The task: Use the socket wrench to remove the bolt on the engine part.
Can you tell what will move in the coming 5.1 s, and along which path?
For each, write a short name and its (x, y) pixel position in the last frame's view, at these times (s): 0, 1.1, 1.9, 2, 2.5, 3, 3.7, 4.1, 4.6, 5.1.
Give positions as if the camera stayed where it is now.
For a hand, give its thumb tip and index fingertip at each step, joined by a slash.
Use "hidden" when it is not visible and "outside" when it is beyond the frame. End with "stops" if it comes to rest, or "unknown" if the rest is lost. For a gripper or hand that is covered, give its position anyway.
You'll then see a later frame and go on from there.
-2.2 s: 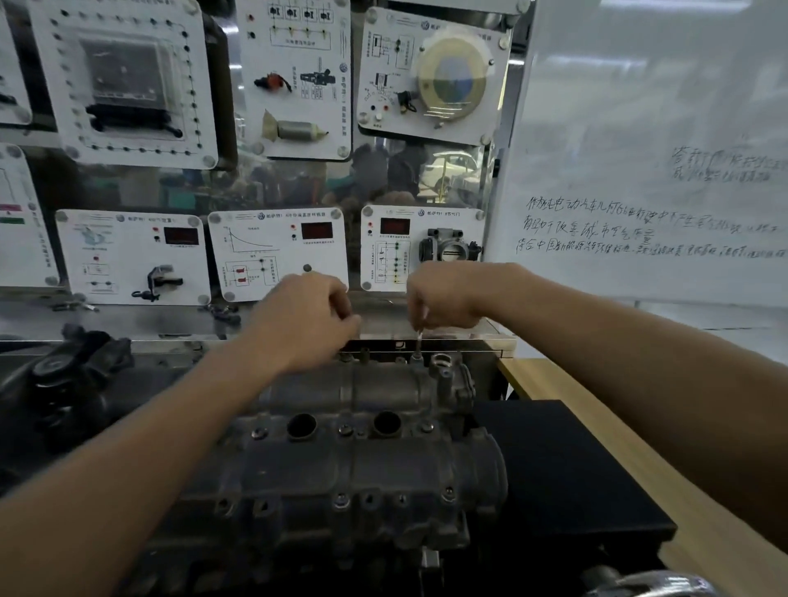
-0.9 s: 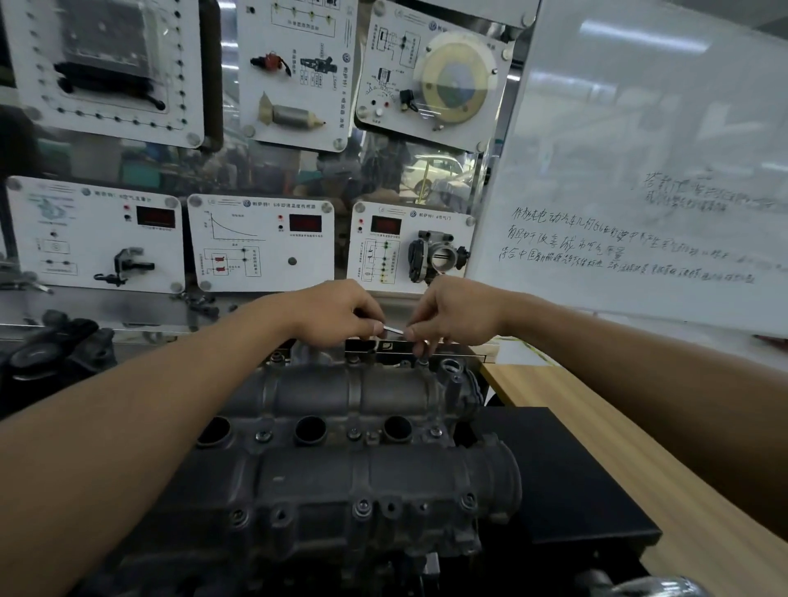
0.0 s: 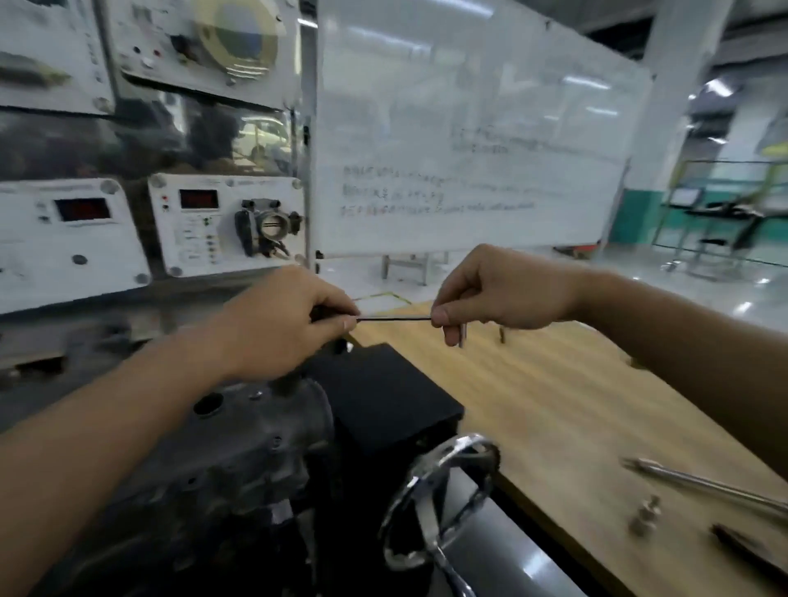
L-shaped hex key: (400, 319) (712, 594) (654, 577) (654, 577) hidden hidden hidden hidden hidden hidden
chrome socket extension bar with bit: (712, 485) (712, 485) (719, 490) (689, 475) (518, 301) (46, 281) (14, 340) outside (7, 346) (15, 349)
left hand: (356, 317)/(366, 321) (694, 564)/(670, 562) (677, 478)/(684, 479) (647, 458)/(652, 463) (507, 330)/(507, 335) (83, 333)/(72, 324) (37, 389)/(44, 374) (39, 404)/(14, 391) (43, 400)/(11, 391) (14, 380)/(40, 374)
right hand: (433, 317)/(441, 334) outside outside outside (690, 394)/(702, 393) outside/(40, 263) outside outside outside outside

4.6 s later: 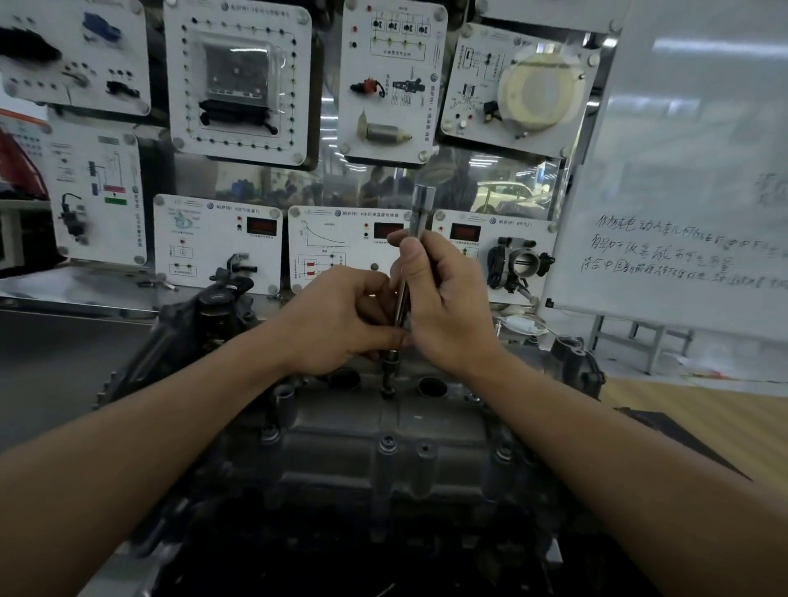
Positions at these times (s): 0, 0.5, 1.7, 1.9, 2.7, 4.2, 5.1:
left hand: (409, 339)/(393, 326) (399, 317)/(413, 318) (418, 321)/(417, 296) (400, 311)/(414, 302) (409, 329)/(405, 318) (408, 321)/(425, 304) (395, 331)/(422, 321)
right hand: (411, 241)/(397, 255) (417, 239)/(395, 244) (376, 265)/(396, 259) (403, 253)/(393, 259) (389, 252)/(395, 255) (398, 253)/(403, 280) (403, 255)/(401, 272)

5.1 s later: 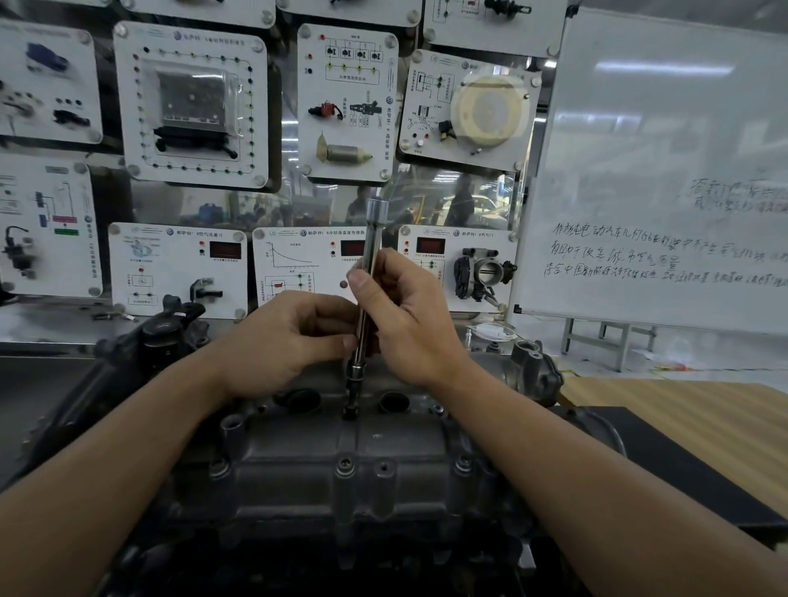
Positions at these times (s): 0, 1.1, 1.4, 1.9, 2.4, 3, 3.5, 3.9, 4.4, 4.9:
left hand: (353, 346)/(378, 334) (366, 351)/(358, 325) (358, 345)/(378, 332) (368, 337)/(378, 321) (383, 346)/(345, 353) (373, 347)/(375, 322) (375, 344)/(384, 318) (370, 346)/(379, 327) (367, 341)/(366, 334) (360, 339)/(376, 339)
right hand: (355, 271)/(355, 287) (334, 286)/(362, 294) (360, 272)/(351, 293) (345, 284)/(349, 310) (339, 287)/(354, 293) (337, 284)/(359, 298) (335, 285)/(347, 300) (349, 280)/(343, 289) (354, 277)/(349, 299) (350, 281)/(355, 308)

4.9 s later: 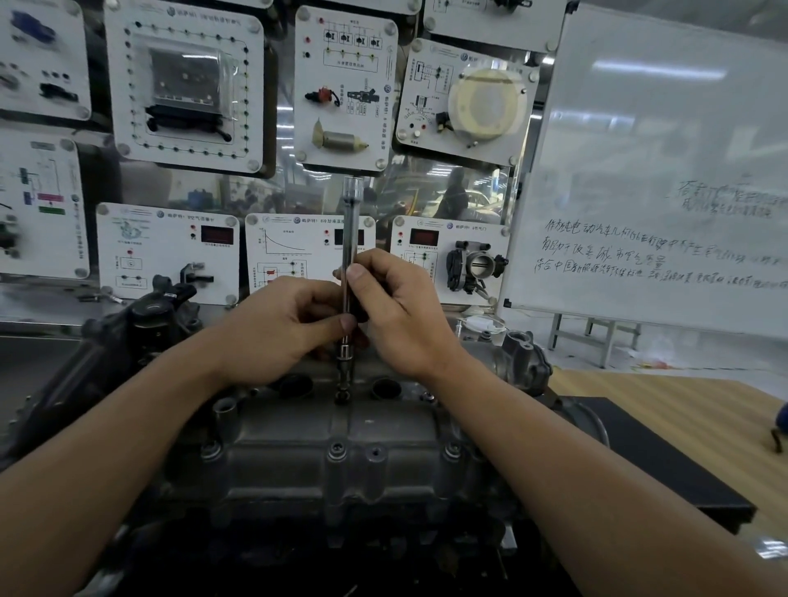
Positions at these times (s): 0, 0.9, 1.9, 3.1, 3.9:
chrome socket extension bar with bit: (348, 283) (418, 264) (448, 295) stops
engine cover bolt: (342, 396) (341, 379) (341, 379) (341, 379) hidden
left hand: (354, 322)/(370, 322) (361, 349)/(369, 332) (449, 351)/(455, 352) (453, 340)/(462, 316) (453, 331)/(449, 318)
right hand: (347, 265)/(351, 290) (415, 250)/(408, 269) (447, 276)/(447, 299) (424, 286)/(444, 288) (433, 267)/(446, 282)

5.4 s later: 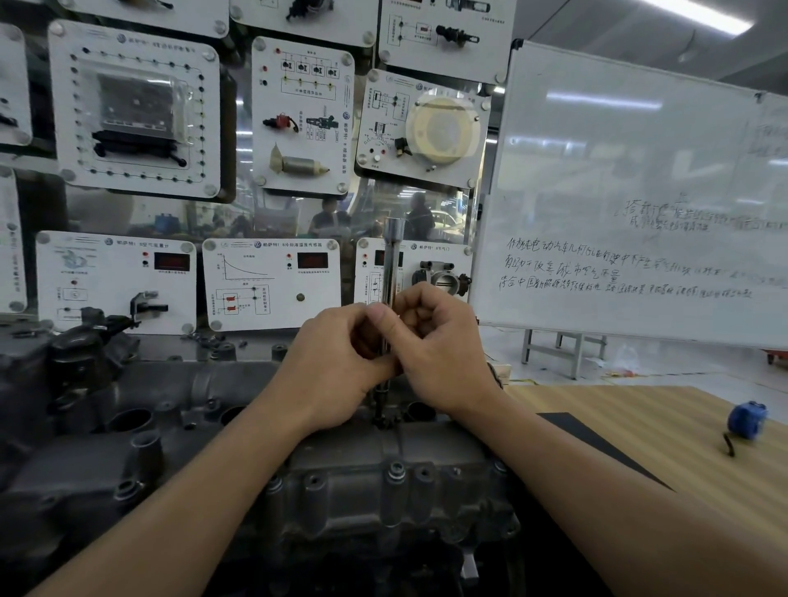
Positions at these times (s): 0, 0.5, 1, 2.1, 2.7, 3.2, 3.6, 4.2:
chrome socket extension bar with bit: (387, 319) (402, 321) (400, 319) (394, 317) (400, 318) (385, 315) (395, 317) (397, 317)
left hand: (402, 360)/(398, 342) (411, 360)/(399, 346) (398, 344)/(416, 345) (402, 355)/(385, 345) (408, 355)/(415, 333) (401, 362)/(407, 347) (402, 364)/(389, 352) (403, 362)/(400, 357)
right hand: (372, 305)/(391, 318) (377, 296)/(400, 304) (404, 291)/(391, 310) (369, 311)/(389, 314) (378, 306)/(380, 302) (365, 320)/(391, 307) (394, 311)/(385, 313) (396, 308)/(391, 315)

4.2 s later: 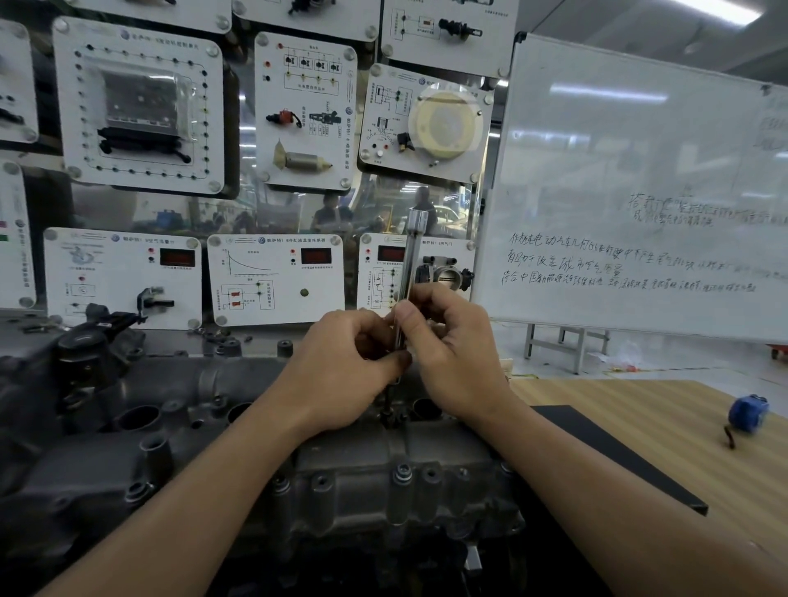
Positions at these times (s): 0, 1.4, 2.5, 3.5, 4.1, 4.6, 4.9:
chrome socket extension bar with bit: (401, 310) (387, 308) (402, 309) (432, 277) (470, 312) (467, 316) (483, 319)
left hand: (407, 354)/(405, 350) (414, 348)/(410, 348) (404, 356)/(414, 330) (411, 331)/(409, 309) (471, 364)/(478, 358) (474, 370)/(471, 362) (482, 373)/(473, 366)
right hand: (400, 301)/(395, 308) (374, 315)/(398, 303) (379, 309)/(399, 316) (415, 278)/(430, 298) (457, 305)/(462, 323) (457, 320)/(462, 332) (451, 259)/(490, 277)

